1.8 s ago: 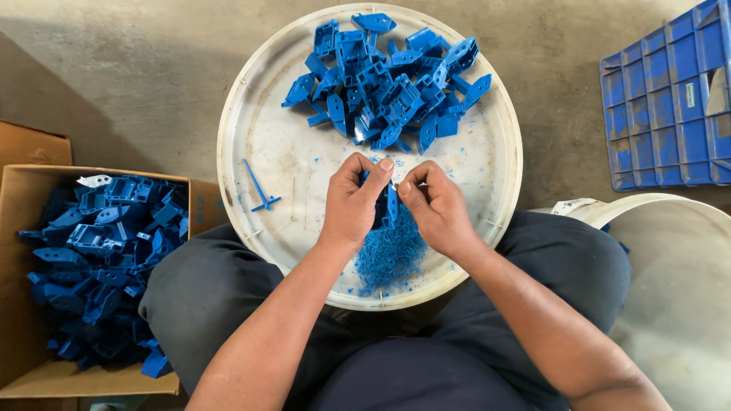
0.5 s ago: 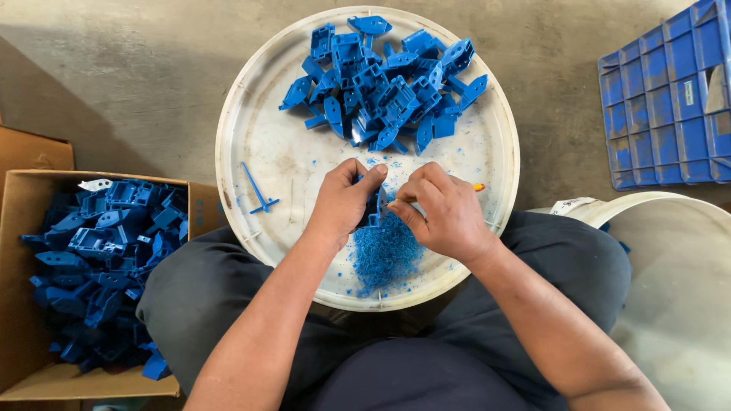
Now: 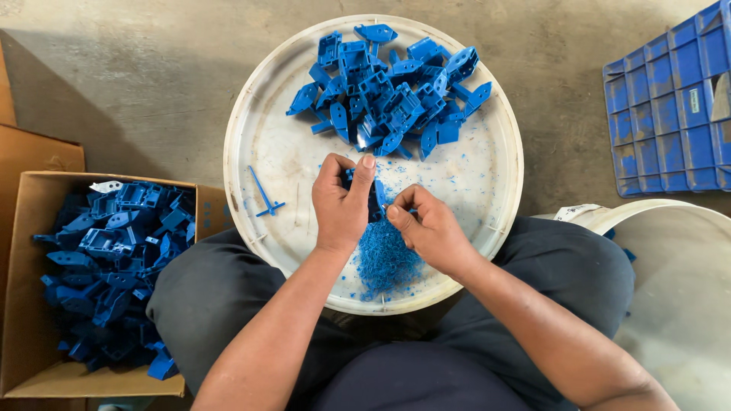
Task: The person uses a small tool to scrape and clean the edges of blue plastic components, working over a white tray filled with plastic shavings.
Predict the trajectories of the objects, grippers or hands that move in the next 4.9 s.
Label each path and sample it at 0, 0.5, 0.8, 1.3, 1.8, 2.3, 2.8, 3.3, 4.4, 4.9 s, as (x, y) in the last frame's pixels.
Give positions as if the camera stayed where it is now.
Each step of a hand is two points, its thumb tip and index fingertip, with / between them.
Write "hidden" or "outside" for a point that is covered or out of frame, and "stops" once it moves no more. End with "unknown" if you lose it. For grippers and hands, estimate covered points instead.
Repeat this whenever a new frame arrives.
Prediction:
yellow utility knife: (413, 212) (425, 199) (432, 202) (416, 208) (406, 224) (412, 243) (414, 236) (416, 215) (421, 208) (419, 206)
left hand: (371, 160)/(359, 180) (368, 158)/(361, 179) (380, 166)/(370, 186) (377, 164)/(366, 182) (362, 157)/(358, 176) (355, 153)/(353, 173) (356, 153)/(354, 173) (376, 162)/(367, 181) (379, 166)/(377, 187) (383, 172)/(377, 188)
right hand: (391, 211)/(397, 215) (398, 201)/(411, 197) (395, 203)/(409, 197) (391, 208)/(399, 208) (383, 238)/(379, 194) (388, 258)/(376, 227) (386, 252)/(379, 217) (389, 220)/(392, 208) (391, 222)/(396, 197) (392, 218)/(395, 199)

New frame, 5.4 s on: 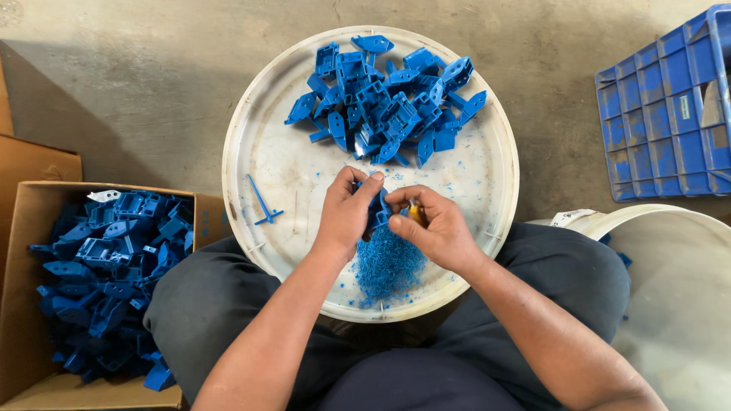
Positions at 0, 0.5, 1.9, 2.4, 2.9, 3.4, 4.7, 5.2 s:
blue plastic component: (376, 212) (380, 203) (377, 207) (384, 206) (397, 201) (369, 195) (365, 206) (365, 207)
yellow utility knife: (416, 213) (415, 210) (423, 231) (418, 214) (423, 231) (434, 218) (397, 238) (410, 237)
left hand: (379, 176)/(370, 190) (369, 170)/(371, 180) (364, 170)/(366, 191) (377, 171)/(381, 180) (380, 181)/(385, 192) (358, 167)/(356, 178) (357, 184)/(348, 188) (357, 185)/(349, 187)
right hand: (394, 223)/(392, 202) (397, 219)/(402, 196) (374, 233)/(408, 235) (389, 225)/(404, 218) (404, 201)/(397, 202) (434, 198)/(422, 173) (382, 239)/(374, 232) (401, 244)/(395, 234)

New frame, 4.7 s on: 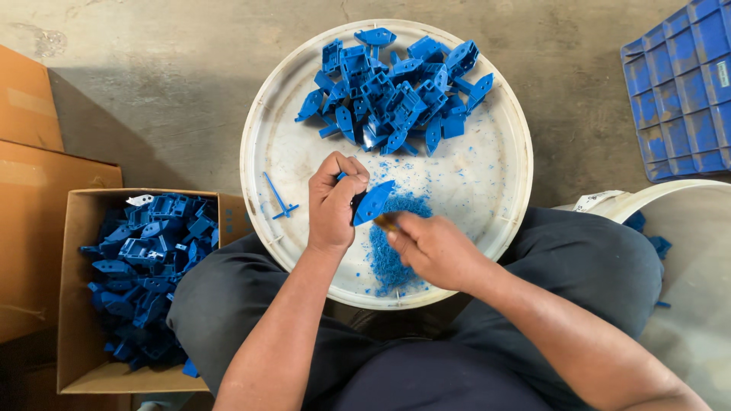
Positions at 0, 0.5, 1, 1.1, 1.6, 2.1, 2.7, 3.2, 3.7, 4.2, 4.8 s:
blue plastic component: (370, 203) (371, 204) (373, 203) (375, 201) (381, 182) (374, 187) (368, 194) stops
yellow utility knife: (405, 233) (419, 231) (409, 234) (408, 234) (425, 225) (422, 227) (413, 231) stops
left hand: (361, 182)/(352, 186) (362, 183)/(353, 185) (364, 180)/(359, 180) (366, 178)/(361, 177) (364, 165)/(364, 159) (365, 167)/(364, 156) (363, 166)/(358, 177) (369, 173)/(361, 184) (364, 175)/(361, 185) stops
right hand: (389, 235)/(383, 228) (409, 240)/(404, 230) (400, 239)/(392, 226) (399, 238)/(390, 226) (416, 208)/(395, 201) (413, 208)/(392, 202) (404, 220)/(389, 210) (400, 230)/(397, 225) (398, 226)/(399, 222) (399, 232)/(397, 228) (396, 233)/(392, 224)

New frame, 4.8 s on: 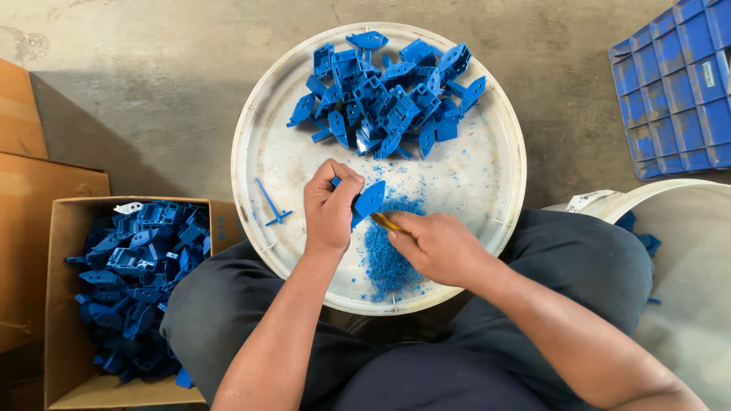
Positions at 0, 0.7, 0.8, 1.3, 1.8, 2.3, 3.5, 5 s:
blue plastic component: (367, 201) (365, 195) (366, 196) (368, 198) (369, 198) (369, 197) (397, 190) (393, 211)
yellow utility knife: (411, 234) (410, 227) (412, 226) (413, 224) (412, 230) (431, 208) (451, 203) (430, 220)
left hand: (357, 180)/(353, 189) (353, 176)/(348, 186) (354, 176)/(349, 187) (355, 176)/(351, 189) (358, 176)/(353, 190) (363, 180)/(363, 184) (425, 210)/(404, 178) (419, 233)/(409, 201)
right hand: (392, 236)/(388, 228) (392, 227)/(388, 210) (393, 225)/(387, 211) (399, 223)/(398, 211) (394, 228)/(393, 213) (411, 212)/(411, 204) (447, 216)/(443, 204) (424, 227)/(421, 212)

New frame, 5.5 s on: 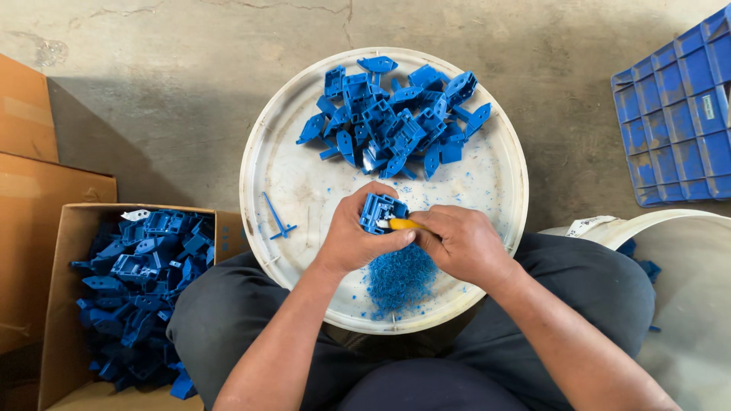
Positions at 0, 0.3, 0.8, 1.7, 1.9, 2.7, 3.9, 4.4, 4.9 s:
yellow utility knife: (423, 227) (423, 224) (421, 218) (425, 226) (425, 227) (423, 219) (429, 222) (427, 227) (424, 211)
left hand: (412, 238)/(399, 205) (414, 231)/(397, 201) (412, 223)/(389, 193) (408, 241)/(395, 201) (407, 242)/(396, 202) (409, 230)/(392, 198) (401, 231)/(393, 199) (399, 236)/(393, 205) (415, 225)/(392, 198)
right hand: (414, 233)/(412, 218) (418, 229)/(410, 215) (417, 222)/(411, 210) (413, 230)/(413, 219) (414, 232)/(413, 219) (415, 225)/(411, 212) (415, 218)/(420, 222) (412, 222)/(412, 225) (420, 219)/(408, 192)

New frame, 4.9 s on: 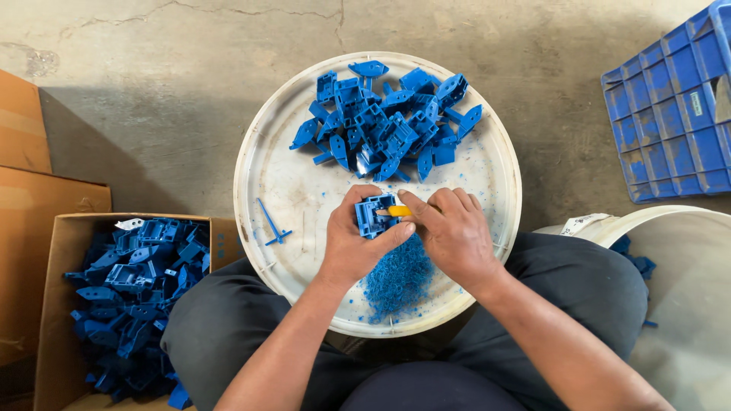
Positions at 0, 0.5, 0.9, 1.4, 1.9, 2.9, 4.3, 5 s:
yellow utility knife: (418, 213) (418, 227) (418, 230) (414, 225) (417, 225) (419, 220) (421, 235) (422, 230)
left hand: (410, 228)/(386, 201) (416, 234)/(385, 198) (415, 234)/(384, 201) (412, 223)/(389, 200) (412, 229)/(386, 200) (409, 230)/(383, 198) (402, 240)/(390, 208) (398, 249)/(392, 212)
right hand: (415, 222)/(402, 195) (415, 225)/(412, 228) (416, 230)/(407, 230) (409, 224)/(405, 222) (413, 227)/(403, 212) (416, 225)/(404, 208) (408, 231)/(406, 232) (408, 238)/(408, 222)

